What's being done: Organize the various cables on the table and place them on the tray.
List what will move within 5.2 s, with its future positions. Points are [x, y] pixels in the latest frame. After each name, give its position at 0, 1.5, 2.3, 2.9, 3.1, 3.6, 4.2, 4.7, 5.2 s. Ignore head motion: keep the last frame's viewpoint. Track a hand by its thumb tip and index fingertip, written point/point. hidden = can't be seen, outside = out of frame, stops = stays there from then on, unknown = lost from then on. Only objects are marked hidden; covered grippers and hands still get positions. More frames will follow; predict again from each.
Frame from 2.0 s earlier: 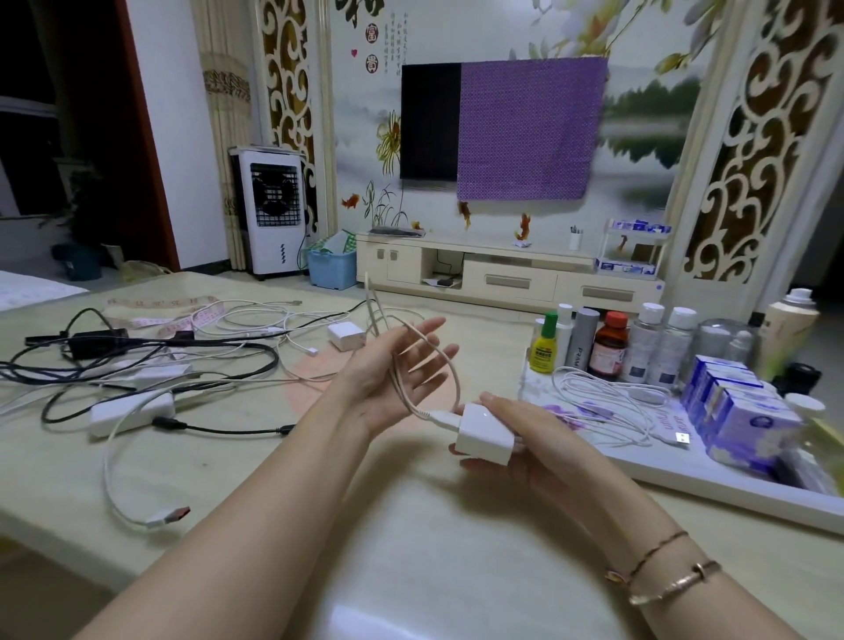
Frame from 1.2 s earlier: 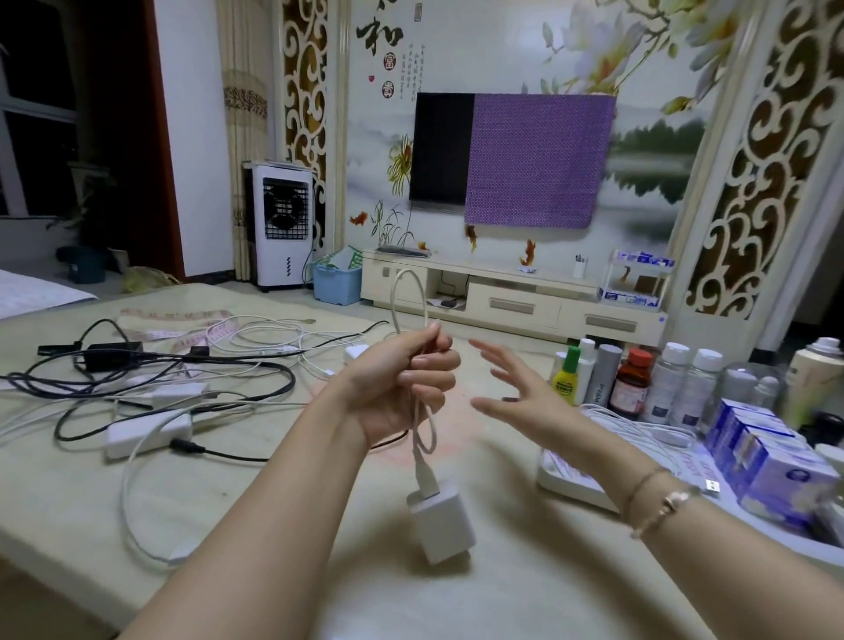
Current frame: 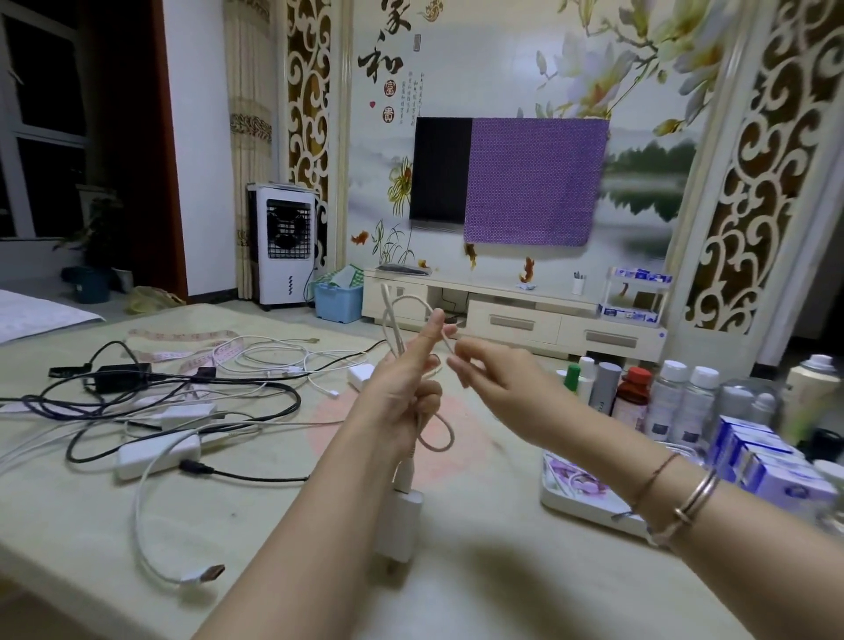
white charger with cable: [398, 521] [437, 534] [636, 444] [697, 475] [658, 456] [655, 465] [614, 454] [707, 421] [573, 470]
left hand: [447, 314]/[454, 332] [555, 382]/[544, 377] [652, 262]/[675, 297] [614, 353]/[622, 377] [595, 392]/[606, 395] [591, 414]/[599, 420] [693, 336]/[690, 359] [686, 437]/[687, 449] [642, 460]/[628, 415]
right hand: [449, 356]/[467, 383] [521, 343]/[519, 324] [567, 440]/[573, 416] [677, 481]/[676, 446] [697, 486]/[681, 460] [691, 491]/[678, 465] [745, 440]/[725, 411] [783, 433]/[777, 400] [763, 464]/[728, 433]

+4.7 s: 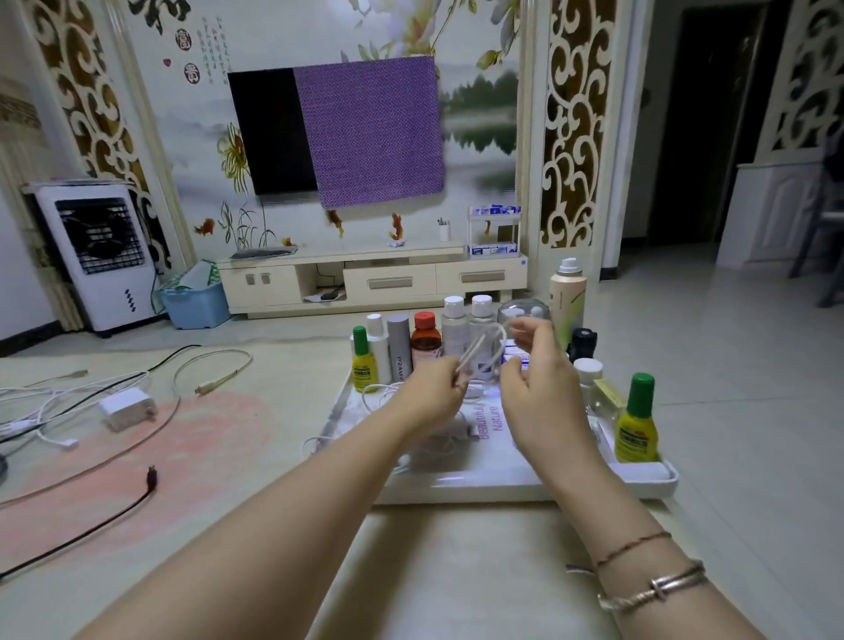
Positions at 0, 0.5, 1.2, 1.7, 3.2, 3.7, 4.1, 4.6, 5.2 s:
white charger with cable: [472, 354] [354, 446] [436, 392] [421, 411] hidden hidden [351, 448] stops
white square charger with white cable: [127, 409] [127, 409] [127, 409] [127, 409] [107, 409] [96, 429] [252, 356] [444, 385] [457, 553]
left hand: [460, 375]/[459, 387] [436, 407]/[420, 364] [440, 412]/[440, 378] [403, 410]/[402, 370] outside [8, 494]/[10, 421] [145, 424]/[161, 410] [370, 545]/[370, 550] [246, 551]/[247, 542]
right hand: [514, 351]/[507, 318] [509, 385]/[484, 361] [458, 429]/[455, 380] [463, 428]/[439, 381] [97, 416]/[104, 397] [84, 431]/[119, 385] [216, 357]/[255, 334] [388, 362]/[385, 364] [417, 620]/[431, 551]

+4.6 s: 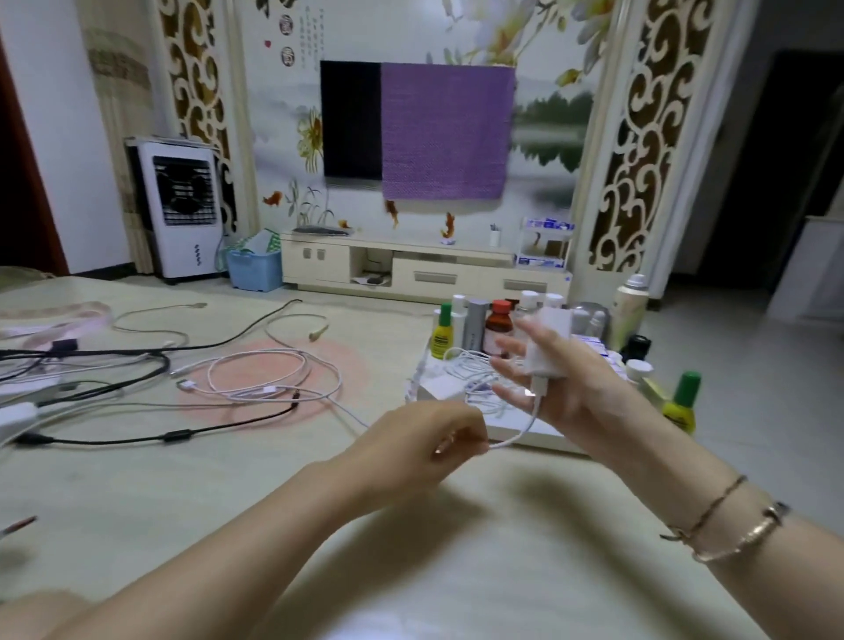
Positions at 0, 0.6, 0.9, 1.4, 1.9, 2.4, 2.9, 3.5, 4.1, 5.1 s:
white square charger with white cable: [549, 343] [535, 464] [561, 499] [578, 503] [581, 501] [594, 502] [579, 496] [568, 483] [561, 486] [561, 480]
left hand: [482, 442]/[479, 447] [375, 440]/[373, 436] [375, 407]/[374, 406] [417, 373]/[414, 377] [440, 334]/[444, 342] [431, 358]/[444, 366] [497, 371]/[480, 407] [432, 280]/[412, 317] [411, 279]/[379, 326] [430, 343]/[435, 354]
right hand: [521, 317]/[504, 322] [523, 482]/[518, 459] [540, 518]/[552, 477] [451, 372]/[447, 378] [461, 346]/[454, 342] [550, 271]/[510, 272] [495, 314]/[483, 337] [427, 328]/[436, 363] [417, 358]/[406, 379] [428, 315]/[433, 323]

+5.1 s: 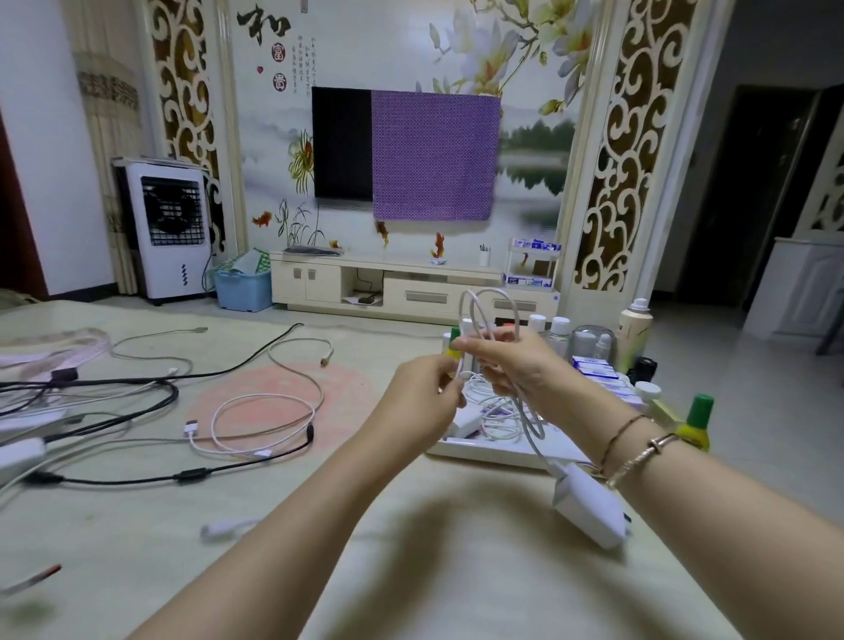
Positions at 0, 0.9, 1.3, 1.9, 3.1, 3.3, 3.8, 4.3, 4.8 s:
white square charger with white cable: [589, 505] [588, 503] [570, 510] [568, 514] [564, 433] [550, 417] [542, 419] [581, 433] [581, 434]
left hand: [458, 371]/[461, 381] [420, 405]/[404, 404] [402, 379]/[386, 376] [431, 364]/[426, 393] [437, 336]/[434, 338] [455, 344]/[462, 344] [471, 377]/[487, 372] [485, 372]/[494, 372] [444, 381]/[439, 385]
right hand: [454, 342]/[457, 350] [428, 408]/[436, 390] [389, 448]/[398, 412] [401, 420]/[397, 409] [545, 436]/[552, 409] [542, 416]/[547, 401] [555, 427]/[556, 424] [509, 405]/[482, 372] [509, 426]/[482, 383]

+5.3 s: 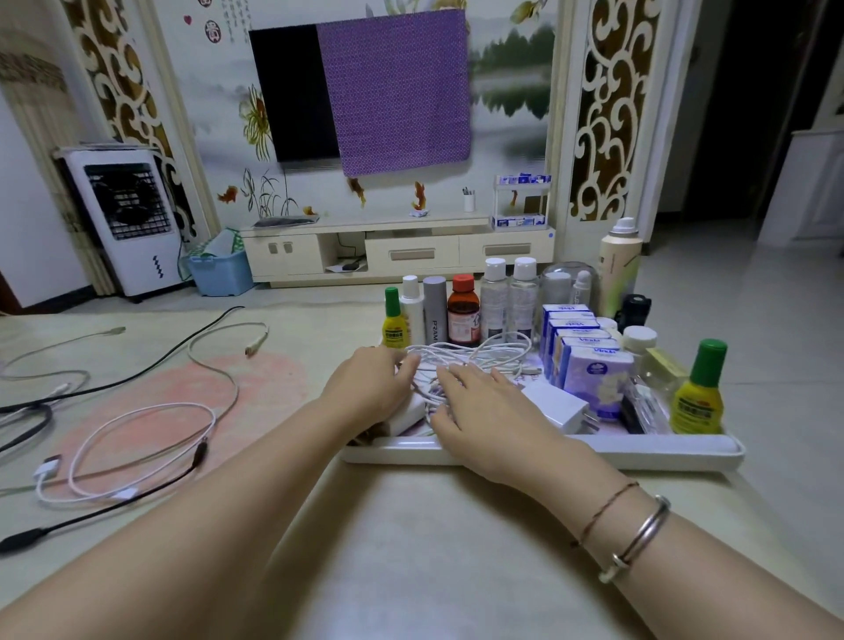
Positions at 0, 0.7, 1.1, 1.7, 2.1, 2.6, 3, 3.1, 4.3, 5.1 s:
white charger with grey-beige cable: outside outside outside outside outside outside outside outside [482, 269] [561, 599]
left hand: [414, 351]/[413, 366] [406, 338]/[407, 328] [199, 395]/[225, 394] outside outside outside outside outside/[10, 409] [345, 425]/[353, 422] [303, 462]/[297, 464]
right hand: [437, 399]/[436, 359] [436, 383]/[434, 342] [307, 390]/[311, 354] outside outside outside outside outside/[11, 419] [442, 287]/[438, 301] [543, 499]/[573, 502]

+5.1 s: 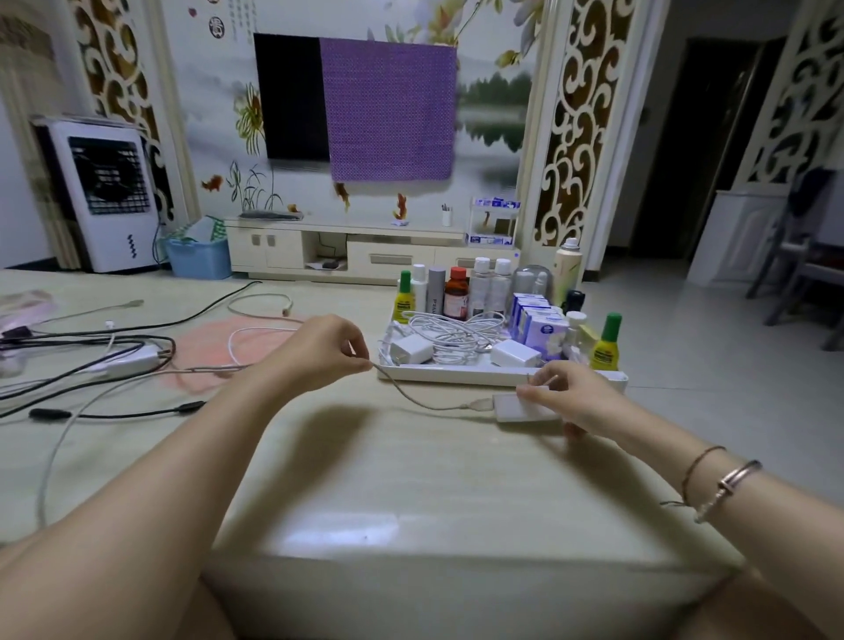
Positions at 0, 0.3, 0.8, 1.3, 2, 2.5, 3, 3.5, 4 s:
white charger with grey-beige cable: [524, 408] [418, 402] [480, 372] [470, 374] [461, 362] [434, 362] [439, 352] [430, 357] [426, 357]
left hand: [370, 360]/[365, 362] [361, 341]/[355, 345] [351, 278]/[365, 288] [414, 321]/[430, 345] [333, 359]/[333, 373] [371, 317]/[359, 318] [319, 306]/[318, 308] [390, 310]/[398, 320] [402, 316]/[397, 333]
right hand: [513, 385]/[529, 391] [428, 369]/[436, 344] [440, 275]/[422, 284] [441, 242]/[408, 244] [430, 270]/[423, 258] [366, 310]/[373, 312] [383, 287]/[394, 316] [393, 264]/[399, 272] [385, 280]/[391, 291]

